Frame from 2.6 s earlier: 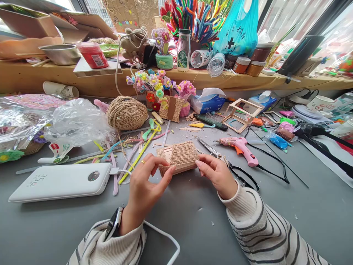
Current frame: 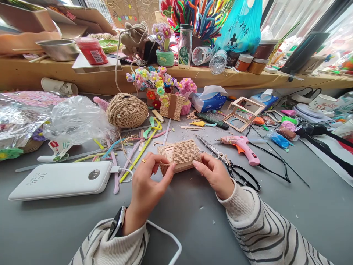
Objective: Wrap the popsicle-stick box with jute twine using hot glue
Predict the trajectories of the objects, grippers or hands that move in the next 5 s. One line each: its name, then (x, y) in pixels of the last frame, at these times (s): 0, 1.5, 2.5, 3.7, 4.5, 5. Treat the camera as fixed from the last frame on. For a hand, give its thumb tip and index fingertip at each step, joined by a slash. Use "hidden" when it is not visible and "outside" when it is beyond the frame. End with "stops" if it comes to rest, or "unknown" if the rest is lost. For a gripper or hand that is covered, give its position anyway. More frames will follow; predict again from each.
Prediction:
left hand: (171, 166)/(167, 166) (176, 163)/(156, 144) (180, 161)/(162, 146) stops
right hand: (193, 162)/(191, 162) (192, 163)/(190, 161) (186, 160)/(194, 166) (191, 157)/(198, 167) (205, 149)/(195, 164) (216, 144)/(213, 155)

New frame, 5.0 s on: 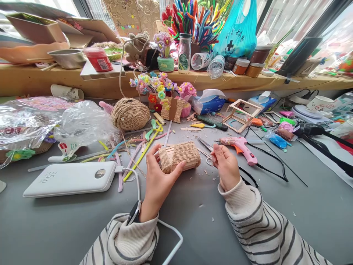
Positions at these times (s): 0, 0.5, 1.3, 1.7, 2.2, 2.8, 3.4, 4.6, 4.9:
right hand: (215, 144)/(212, 156) (204, 150)/(202, 147) (189, 158)/(188, 162) (190, 158)/(190, 165) (193, 156)/(190, 164) (206, 148)/(202, 154) (203, 151)/(206, 156) (205, 149)/(207, 159) (200, 153)/(206, 158)

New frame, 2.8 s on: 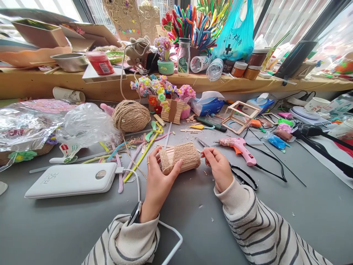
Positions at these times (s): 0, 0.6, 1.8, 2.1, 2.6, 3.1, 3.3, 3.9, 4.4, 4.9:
right hand: (205, 148)/(202, 155) (202, 151)/(205, 156) (204, 150)/(206, 159) (199, 153)/(205, 158) (205, 150)/(202, 159) (202, 152)/(207, 159) (201, 152)/(207, 159) (203, 152)/(205, 160) (201, 153)/(205, 161) (212, 147)/(208, 164)

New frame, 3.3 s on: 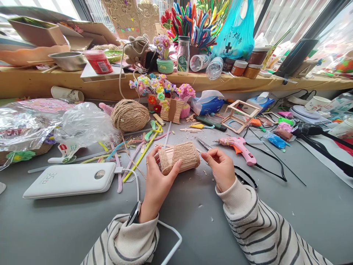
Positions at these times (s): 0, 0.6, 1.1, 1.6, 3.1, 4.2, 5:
right hand: (201, 152)/(207, 159) (202, 151)/(205, 160) (201, 153)/(205, 161) (212, 147)/(208, 164) (192, 158)/(190, 166) (193, 158)/(194, 168) (192, 158)/(194, 168)

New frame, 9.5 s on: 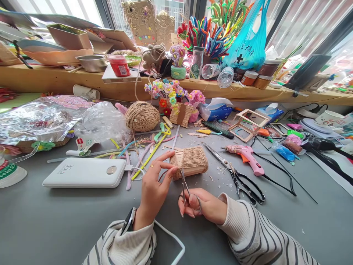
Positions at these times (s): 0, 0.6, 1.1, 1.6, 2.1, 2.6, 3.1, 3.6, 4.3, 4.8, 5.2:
right hand: (190, 195)/(183, 216) (189, 196)/(180, 216) (189, 198)/(181, 218) (190, 193)/(180, 213) (182, 195)/(182, 211) (186, 192)/(182, 210) (181, 192)/(182, 209) stops

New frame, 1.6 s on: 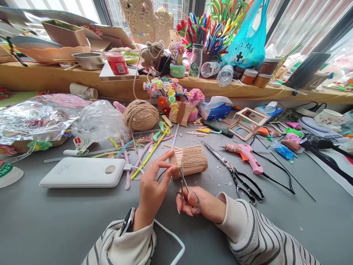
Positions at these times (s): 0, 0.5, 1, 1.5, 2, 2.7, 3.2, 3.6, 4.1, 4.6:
small silver scissors: (184, 185) (183, 184) (183, 184) (183, 183) (182, 183) (182, 183) (182, 182) (182, 182) (217, 160) (217, 157)
left hand: (173, 168)/(173, 168) (174, 168)/(173, 169) (174, 168)/(173, 170) (173, 168)/(173, 171) (174, 169)/(172, 172) (174, 168)/(172, 172) (173, 168)/(172, 173) (172, 168)/(171, 171) (155, 163)/(156, 161) (174, 163)/(156, 142)
right hand: (189, 192)/(180, 212) (181, 194)/(181, 210) (185, 191)/(181, 209) (180, 191)/(182, 208) (180, 194)/(182, 209) (181, 192)/(183, 207) (181, 191)/(182, 207) (180, 192)/(182, 207) (204, 168)/(205, 175) (213, 161)/(215, 164)

